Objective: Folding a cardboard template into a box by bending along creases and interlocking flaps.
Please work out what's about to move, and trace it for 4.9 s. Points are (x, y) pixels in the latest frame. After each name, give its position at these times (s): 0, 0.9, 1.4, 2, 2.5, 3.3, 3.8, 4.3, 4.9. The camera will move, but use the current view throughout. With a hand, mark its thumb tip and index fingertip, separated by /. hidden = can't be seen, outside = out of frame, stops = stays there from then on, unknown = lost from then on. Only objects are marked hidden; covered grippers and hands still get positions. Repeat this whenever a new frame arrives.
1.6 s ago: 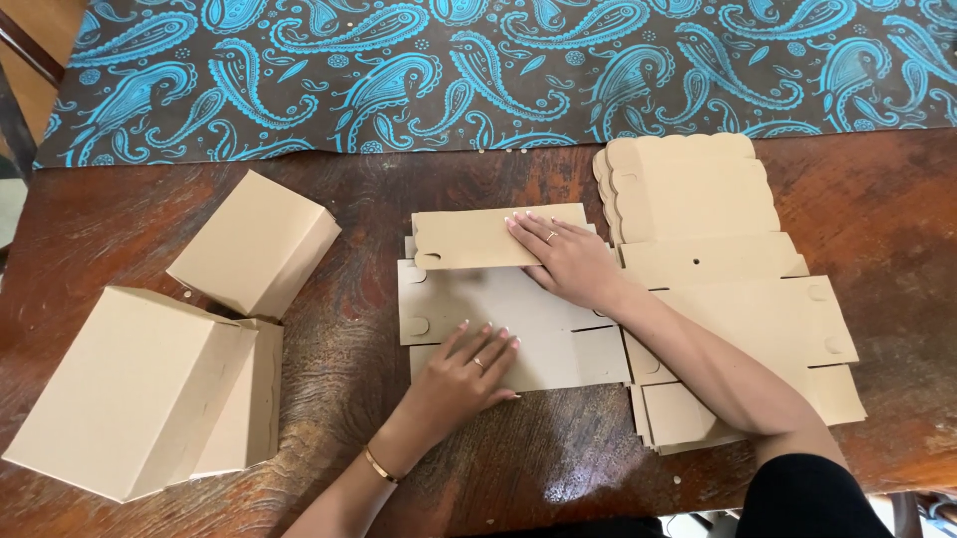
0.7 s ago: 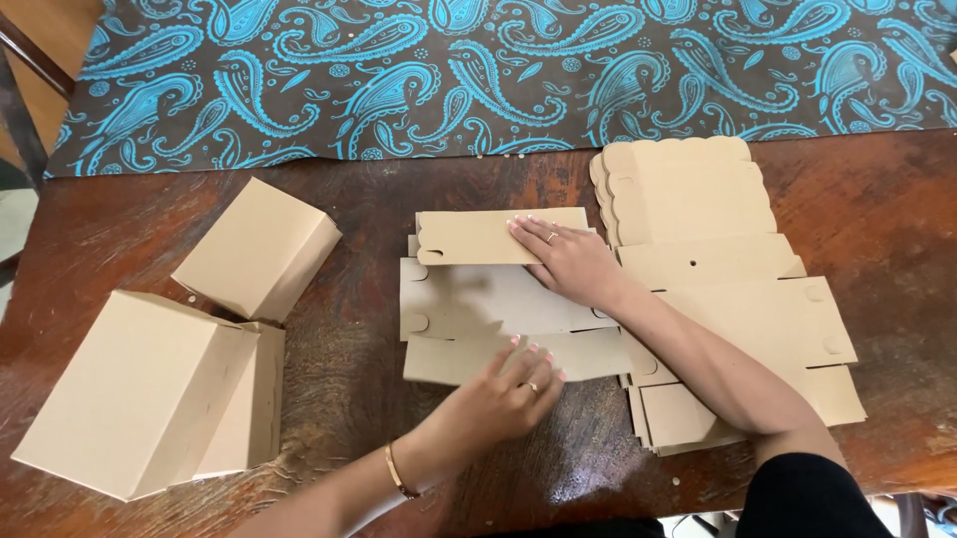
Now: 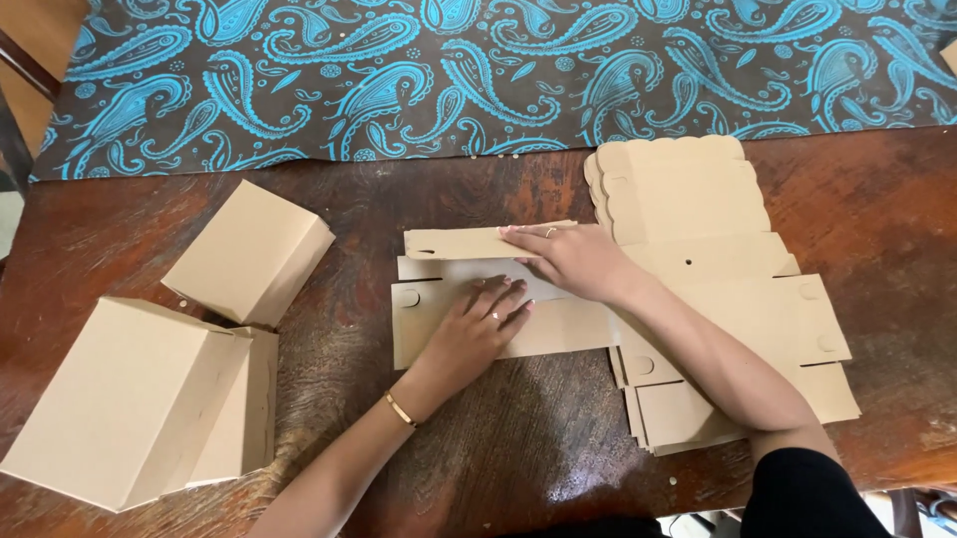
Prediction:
die-cut cardboard box template: (505, 284) (500, 280) (498, 242) (501, 245) (500, 247) (498, 280) stops
left hand: (507, 324)/(526, 309) (517, 330)/(518, 311) (521, 230)/(503, 228) (514, 236)/(502, 214) (512, 233)/(494, 215) (546, 388)/(534, 341) unknown
right hand: (523, 257)/(506, 239) (527, 234)/(520, 225) (522, 188)/(519, 182) (514, 193)/(509, 178) (513, 207)/(513, 173) (539, 171)/(541, 165) (539, 170)/(543, 166) (542, 162)/(548, 165) (542, 162)/(547, 162)

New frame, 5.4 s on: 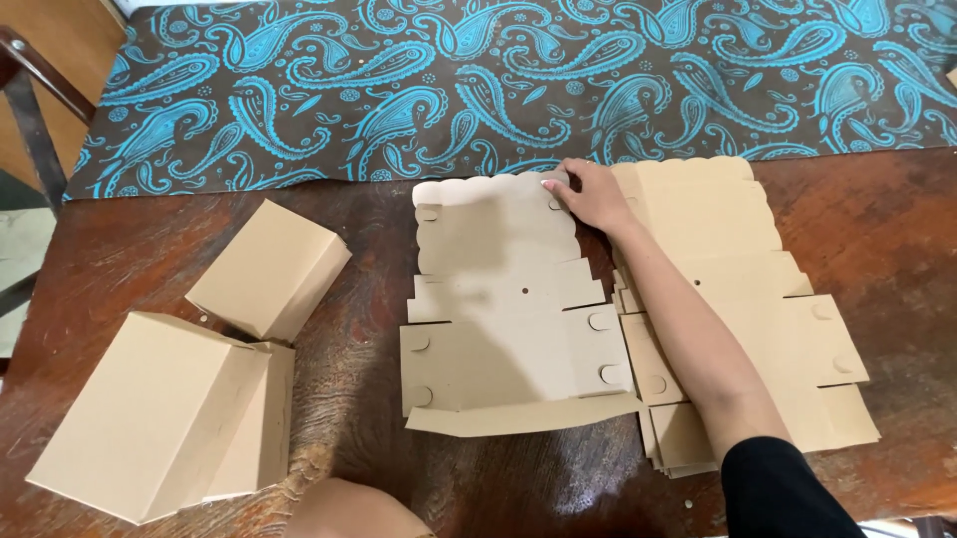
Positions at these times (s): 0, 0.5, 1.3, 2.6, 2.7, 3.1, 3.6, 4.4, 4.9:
die-cut cardboard box template: (511, 302) (510, 305) (509, 304) (510, 314) (510, 313) (504, 318) (502, 314) (511, 330) (515, 327)
right hand: (548, 185)/(556, 182) (546, 195)/(555, 183) (550, 176)/(549, 179) (548, 176)/(548, 178) (545, 179)/(547, 177) (535, 186)/(541, 162) (540, 177)/(534, 151) (532, 199)/(537, 202) (532, 191)/(539, 196)

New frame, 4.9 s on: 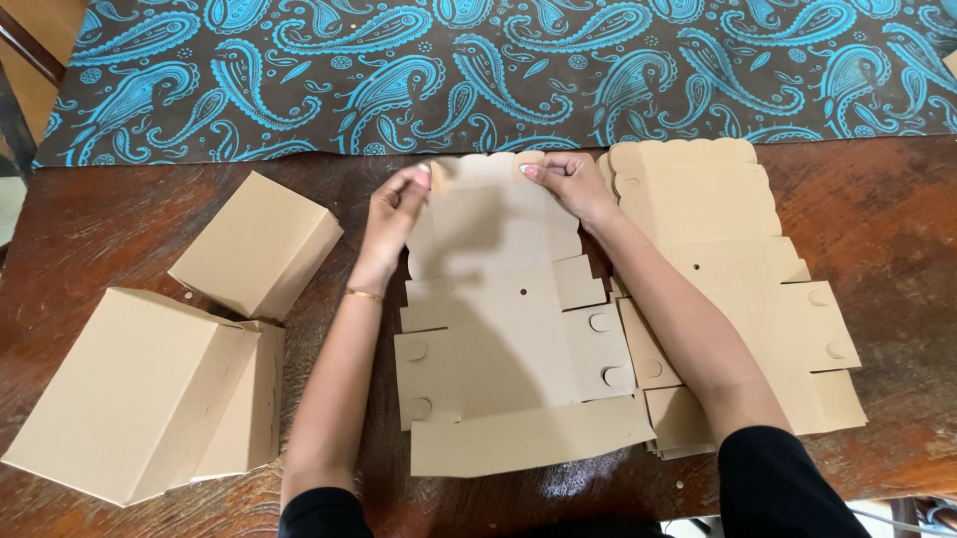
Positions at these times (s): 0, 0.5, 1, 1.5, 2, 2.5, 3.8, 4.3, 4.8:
die-cut cardboard box template: (508, 311) (507, 292) (495, 266) (494, 272) (498, 284) (505, 250) (502, 232) (508, 238) (489, 203)
left hand: (422, 171)/(433, 165) (451, 203)/(458, 191) (426, 187)/(429, 180) (434, 189)/(435, 181) (456, 195)/(457, 190) (444, 229)/(457, 210) (410, 193)/(436, 179) (465, 225)/(468, 205) (441, 193)/(437, 177)
right hand: (530, 171)/(537, 177) (540, 157)/(540, 155) (555, 158)/(541, 165) (546, 174)/(530, 177) (527, 195)/(525, 191) (542, 161)/(541, 158) (538, 206)/(544, 210) (537, 200)/(542, 205) (565, 194)/(547, 180)

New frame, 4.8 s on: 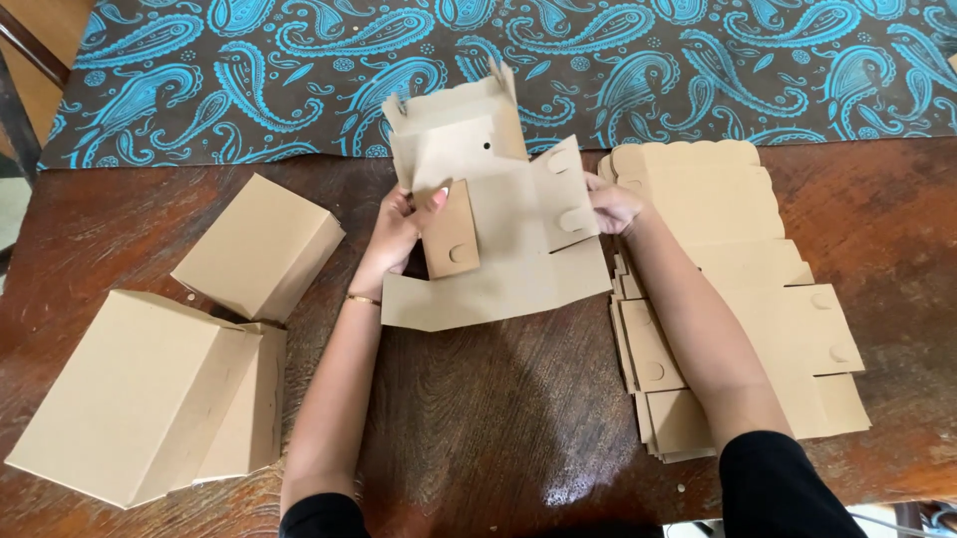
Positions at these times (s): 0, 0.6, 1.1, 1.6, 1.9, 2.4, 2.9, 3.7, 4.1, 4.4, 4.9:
die-cut cardboard box template: (490, 202) (489, 203) (495, 189) (481, 163) (466, 150) (479, 181) (495, 226) (503, 283) (502, 285) (501, 284) (499, 295)
left hand: (442, 191)/(438, 175) (430, 196)/(446, 184) (460, 250)/(464, 203) (455, 228)/(439, 195) (449, 219)/(430, 188) (338, 192)/(426, 171) (459, 220)/(441, 190) (437, 183)/(409, 159) (417, 194)/(424, 156) (413, 182)/(413, 150) (511, 159)/(504, 110)
right hand: (566, 192)/(548, 179) (536, 208)/(535, 211) (538, 200)/(537, 203) (561, 155)/(537, 185) (560, 196)/(542, 205) (551, 266)/(558, 275) (581, 160)/(564, 175) (552, 179)/(540, 138) (550, 177)/(532, 134) (544, 173)/(527, 141) (542, 175)/(517, 146)

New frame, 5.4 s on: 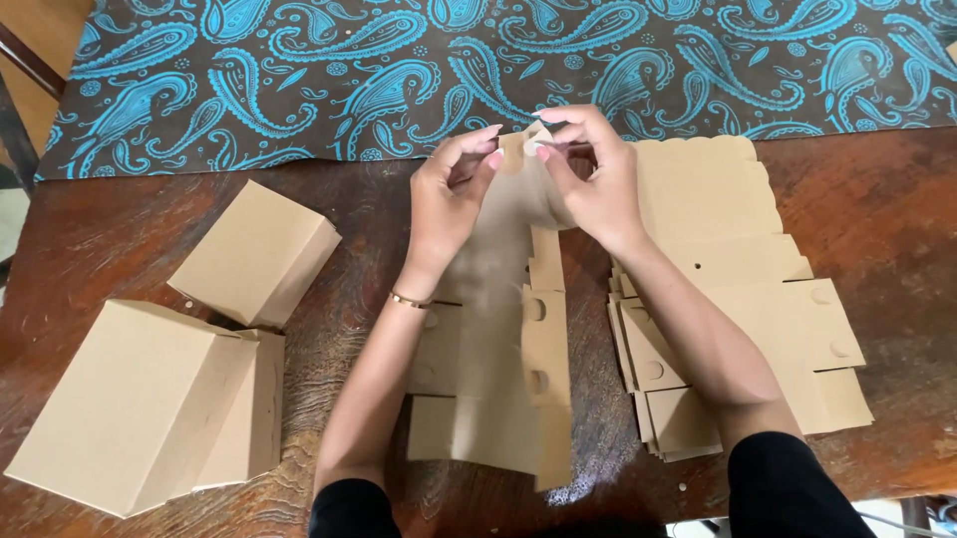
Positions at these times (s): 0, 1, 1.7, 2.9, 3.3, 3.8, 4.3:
die-cut cardboard box template: (493, 299) (499, 299) (500, 296) (529, 260) (537, 274) (539, 289) (545, 296)
left hand: (495, 154)/(493, 125) (498, 156)/(493, 127) (520, 164)/(502, 121) (448, 138)/(432, 171) (497, 167)/(485, 179) (518, 184)/(502, 205) (545, 204)/(518, 225)
right hand: (539, 150)/(543, 119) (538, 146)/(536, 137) (529, 149)/(519, 113) (657, 77)/(643, 86) (553, 162)/(538, 189) (548, 180)/(537, 212) (572, 188)/(552, 221)

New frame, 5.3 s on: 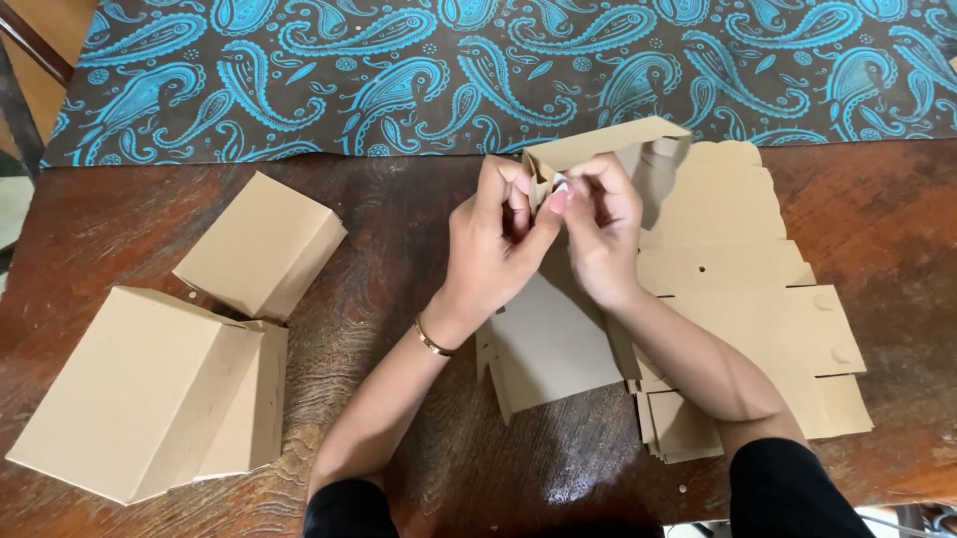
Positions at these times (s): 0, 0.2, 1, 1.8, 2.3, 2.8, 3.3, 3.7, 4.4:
die-cut cardboard box template: (556, 276) (554, 275) (490, 221) (497, 191) (489, 208) (490, 231) (481, 195) (483, 201) (479, 185)
left hand: (557, 196)/(525, 198) (552, 195)/(521, 187) (406, 152)/(404, 115) (424, 125)/(355, 70) (503, 160)/(500, 108) (464, 130)/(487, 132) (463, 138)/(462, 112) (491, 156)/(483, 118) (529, 193)/(522, 139)
right hand: (566, 186)/(569, 192) (562, 187)/(565, 187) (623, 132)/(612, 109) (556, 178)/(556, 169) (517, 208)/(519, 127) (512, 239)/(503, 141) (545, 169)/(567, 169) (557, 156)/(566, 167) (551, 158)/(558, 173)

